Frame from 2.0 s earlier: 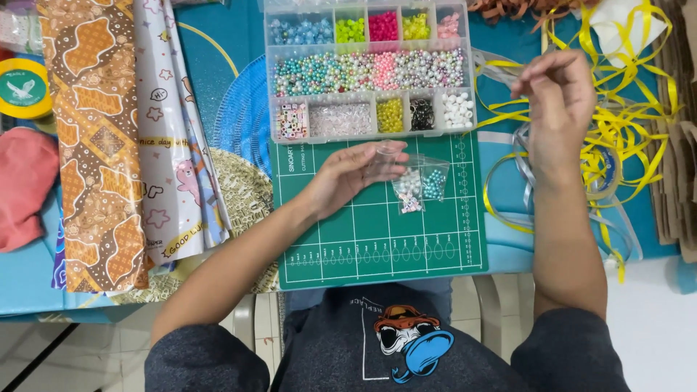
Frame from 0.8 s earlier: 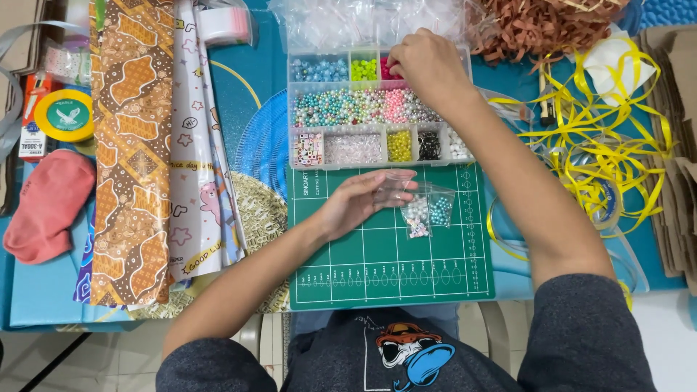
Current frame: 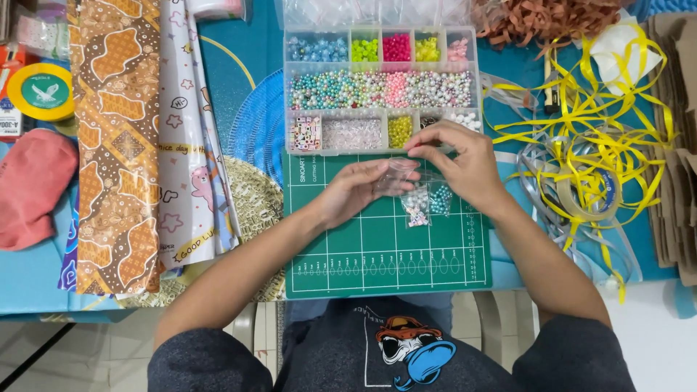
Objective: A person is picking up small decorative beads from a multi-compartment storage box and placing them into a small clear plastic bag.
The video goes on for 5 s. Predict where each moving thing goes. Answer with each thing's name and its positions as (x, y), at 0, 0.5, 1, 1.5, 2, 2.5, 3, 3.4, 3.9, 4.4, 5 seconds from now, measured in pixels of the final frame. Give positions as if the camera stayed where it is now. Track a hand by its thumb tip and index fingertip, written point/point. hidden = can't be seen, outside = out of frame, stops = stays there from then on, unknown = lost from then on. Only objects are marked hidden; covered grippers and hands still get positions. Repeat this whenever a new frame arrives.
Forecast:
pinch of hot pink beads: (406, 150) (398, 161) (400, 150) (397, 152) (396, 155) (394, 152) (383, 190) (382, 188) (390, 184) stops
pinch of hot pink beads: hidden hidden hidden hidden hidden hidden hidden hidden hidden (389, 46) (398, 70)
right hand: (408, 150)/(408, 146) (404, 157)/(401, 154) (403, 152)/(396, 142) (404, 156)/(398, 145) (405, 157)/(397, 148) (406, 155)/(396, 146) (406, 158)/(389, 149) (409, 154)/(391, 148) (402, 53)/(396, 42) (394, 49)/(392, 44) (400, 73)/(398, 66)

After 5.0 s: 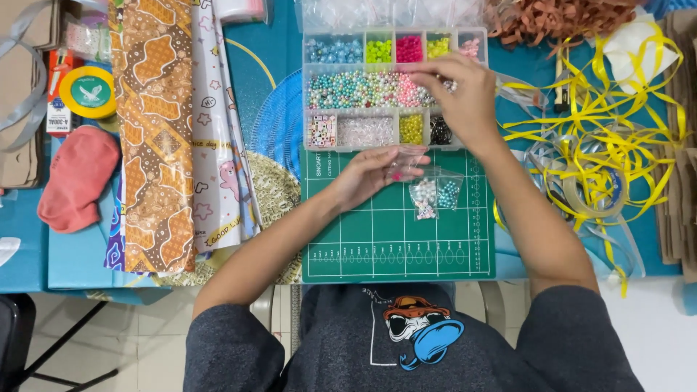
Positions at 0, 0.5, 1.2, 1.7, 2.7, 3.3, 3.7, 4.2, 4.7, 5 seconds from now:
pinch of hot pink beads: (409, 72) (410, 141) stops
right hand: (412, 75)/(409, 68) (418, 136)/(408, 132) (416, 142)/(406, 136) (415, 140)/(416, 134) (411, 143)/(409, 136) (414, 139)/(411, 133) (412, 139)/(408, 129) (410, 143)/(405, 130) stops

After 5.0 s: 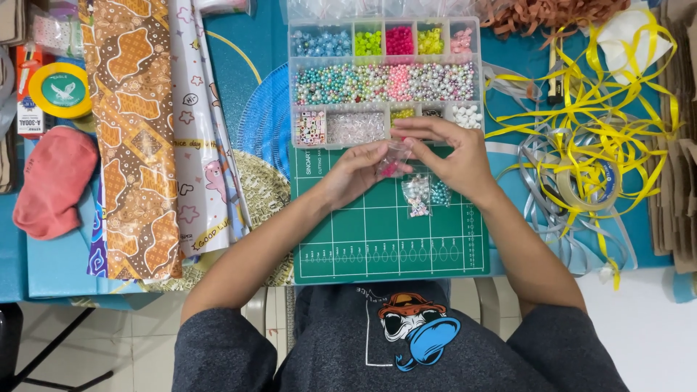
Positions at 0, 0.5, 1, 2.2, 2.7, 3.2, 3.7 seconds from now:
pinch of hot pink beads: (406, 142) (394, 165) stops
pinch of hot pink beads: hidden hidden (394, 41) (410, 141) (406, 141) stops
right hand: (403, 141)/(395, 124) (406, 49)/(398, 35) (394, 35)/(396, 35) (413, 136)/(409, 131) (412, 137)/(407, 130) (414, 139)/(406, 133) (412, 143)/(405, 134)

